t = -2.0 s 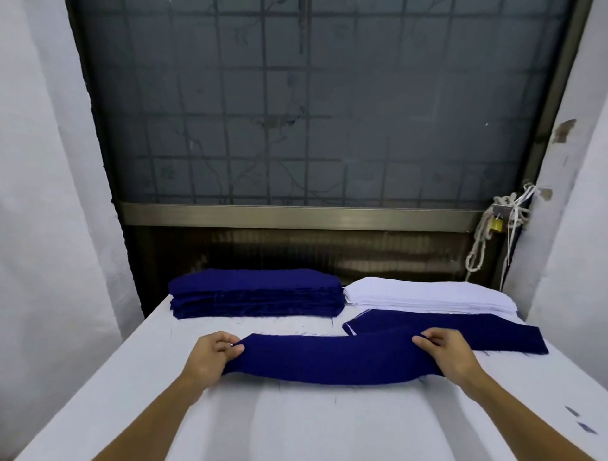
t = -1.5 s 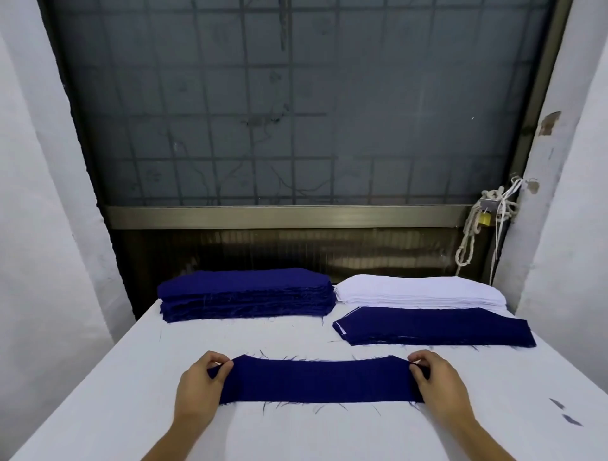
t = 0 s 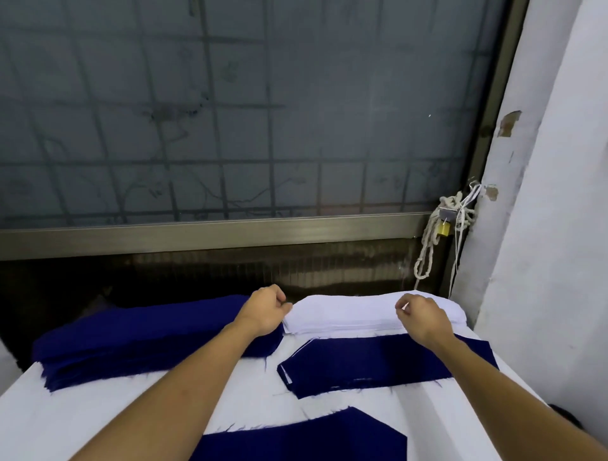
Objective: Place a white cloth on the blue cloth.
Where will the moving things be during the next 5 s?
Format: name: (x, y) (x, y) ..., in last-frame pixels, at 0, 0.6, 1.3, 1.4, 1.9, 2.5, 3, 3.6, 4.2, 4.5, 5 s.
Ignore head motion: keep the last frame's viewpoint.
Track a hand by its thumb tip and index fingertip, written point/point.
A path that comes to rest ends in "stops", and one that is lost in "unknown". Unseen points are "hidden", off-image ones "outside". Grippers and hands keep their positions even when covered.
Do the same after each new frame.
white cloth piece: (372, 308) (379, 304) (381, 299) (385, 299) (314, 292) (256, 400) (257, 445) (263, 457) (266, 460) (266, 456) (266, 456)
left hand: (290, 303)/(284, 301) (312, 299)/(303, 296) (325, 286)/(320, 287) (328, 283)/(323, 285) (261, 269)/(256, 282) (160, 378)/(156, 393) (149, 427)/(142, 442) (157, 445)/outside (173, 424)/(139, 437) (224, 357)/(204, 370) (304, 303)/(297, 307)
right hand: (401, 307)/(398, 306) (385, 301)/(385, 297) (340, 292)/(338, 277) (334, 292)/(329, 282) (347, 298)/(353, 310) (343, 378)/(359, 402) (365, 425)/(351, 404) (385, 440)/(360, 411) (386, 432)/(371, 426) (373, 388)/(368, 389) (372, 314)/(371, 314)

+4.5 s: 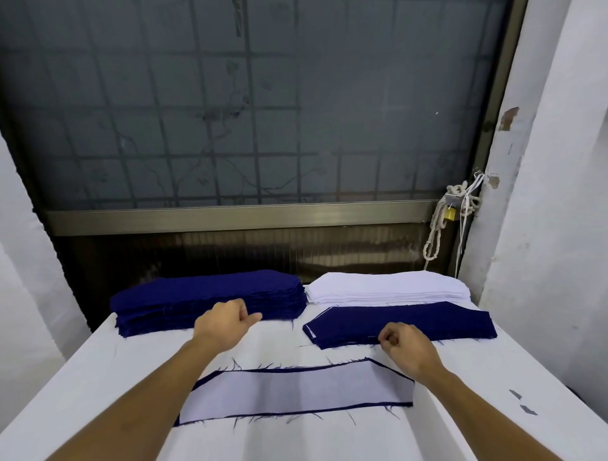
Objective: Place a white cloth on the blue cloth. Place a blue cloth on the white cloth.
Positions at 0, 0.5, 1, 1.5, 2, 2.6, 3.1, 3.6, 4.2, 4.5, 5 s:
white cloth piece: (389, 284) (389, 284) (389, 284) (389, 281) (397, 278) (329, 283) (302, 339) (298, 385) (298, 388) (293, 390) (293, 390)
left hand: (262, 310)/(247, 319) (325, 275)/(319, 279) (332, 276)/(324, 275) (330, 265)/(326, 271) (351, 259)/(345, 263) (265, 249)/(262, 258) (213, 321)/(204, 334) (200, 375)/(195, 388) (197, 379)/(190, 389) (169, 339)/(160, 348) (168, 282)/(161, 277)
right hand: (384, 341)/(379, 342) (384, 285)/(383, 286) (380, 279)/(380, 278) (376, 280)/(378, 273) (355, 270)/(355, 268) (375, 290)/(377, 287) (381, 331)/(397, 346) (391, 372)/(391, 382) (398, 373)/(393, 368) (376, 325)/(375, 318) (299, 275)/(298, 278)

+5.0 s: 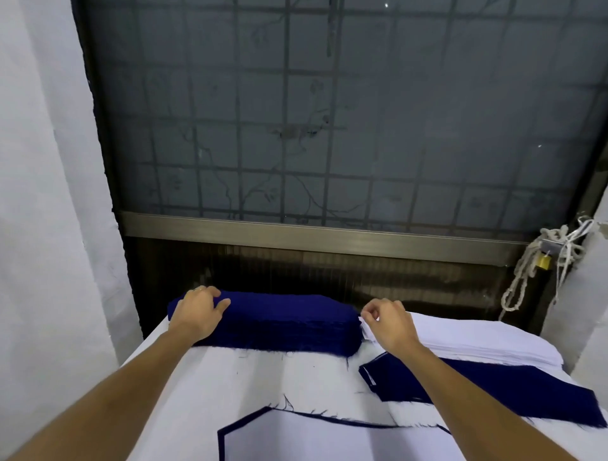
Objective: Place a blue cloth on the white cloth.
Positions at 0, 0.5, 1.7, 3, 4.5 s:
navy blue cloth piece: (266, 307) (266, 307) (268, 304) (346, 398) (356, 450)
left hand: (226, 298)/(219, 291) (238, 302)/(232, 300) (265, 298)/(264, 297) (259, 378)/(251, 387) (269, 419)/(249, 436)
right hand: (363, 311)/(360, 314) (325, 306)/(329, 299) (276, 299)/(273, 294) (451, 405)/(461, 421) (471, 454)/(474, 454)

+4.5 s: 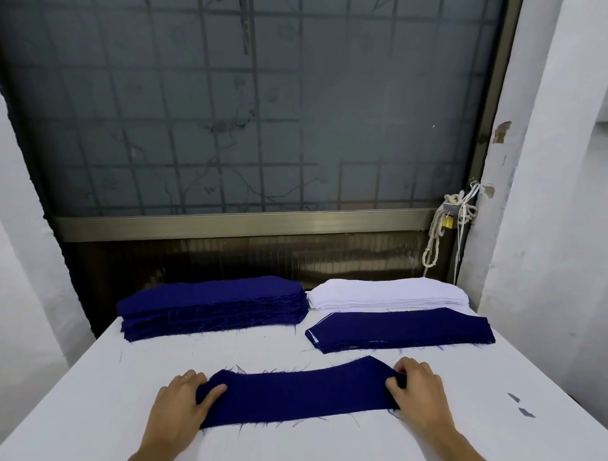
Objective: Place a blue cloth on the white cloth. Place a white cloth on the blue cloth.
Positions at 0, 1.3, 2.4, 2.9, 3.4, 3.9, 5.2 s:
navy blue cloth piece: (302, 395) (391, 332) (400, 327) stops
navy blue cloth piece: (211, 293) (211, 293) (211, 293) (211, 293) (211, 293) (219, 293) (271, 337)
left hand: (222, 384)/(205, 401) (322, 315)/(320, 324) (288, 296)/(289, 286) (168, 291)/(164, 291) (166, 296)/(161, 299) (181, 305)/(182, 292) (217, 327)/(199, 341)
right hand: (392, 378)/(394, 378) (485, 327)/(468, 322) (397, 291)/(396, 298) (286, 281)/(285, 283) (265, 284)/(267, 281) (264, 287)/(263, 279) (331, 331)/(335, 328)

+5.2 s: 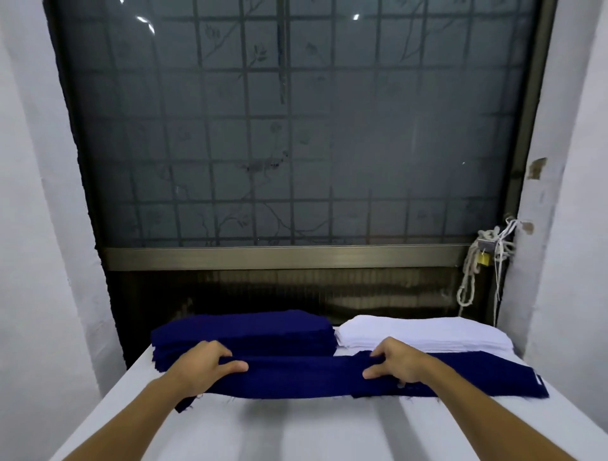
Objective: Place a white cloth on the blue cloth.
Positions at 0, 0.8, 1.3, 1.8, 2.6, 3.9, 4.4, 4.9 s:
navy blue cloth piece: (299, 376) (320, 436) (321, 440) (326, 451) stops
white cloth piece: (424, 330) (424, 330) (424, 330) (424, 330) (424, 330) (354, 327) (328, 386) (330, 441)
left hand: (247, 364)/(228, 377) (232, 425)/(225, 419) (230, 432)/(220, 424) (261, 351)/(261, 349) (359, 321)/(350, 322) (294, 301)/(291, 313) (242, 370)/(233, 385) (233, 416)/(217, 439)
right hand: (364, 374)/(367, 371) (434, 435)/(417, 423) (439, 435)/(425, 432) (441, 379)/(435, 381) (412, 326)/(410, 322) (382, 329)/(388, 326) (407, 387)/(421, 400) (420, 421)/(439, 442)

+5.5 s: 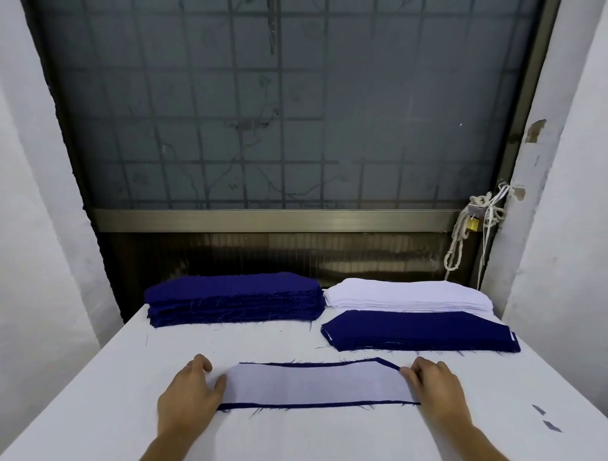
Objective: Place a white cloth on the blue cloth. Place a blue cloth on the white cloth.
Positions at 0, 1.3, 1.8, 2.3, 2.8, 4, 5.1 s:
white cloth piece: (409, 292) (409, 292) (409, 292) (414, 290) (415, 283) (327, 318) (314, 383)
left hand: (221, 371)/(210, 372) (350, 277)/(341, 278) (352, 287)/(347, 286) (359, 281)/(355, 280) (368, 281)/(370, 265) (243, 299)/(229, 314) (224, 365)/(207, 384)
right hand: (406, 367)/(417, 385) (390, 288)/(392, 287) (387, 289)/(389, 285) (387, 290)/(389, 285) (371, 281)/(375, 274) (399, 322)/(421, 329) (414, 372)/(410, 376)

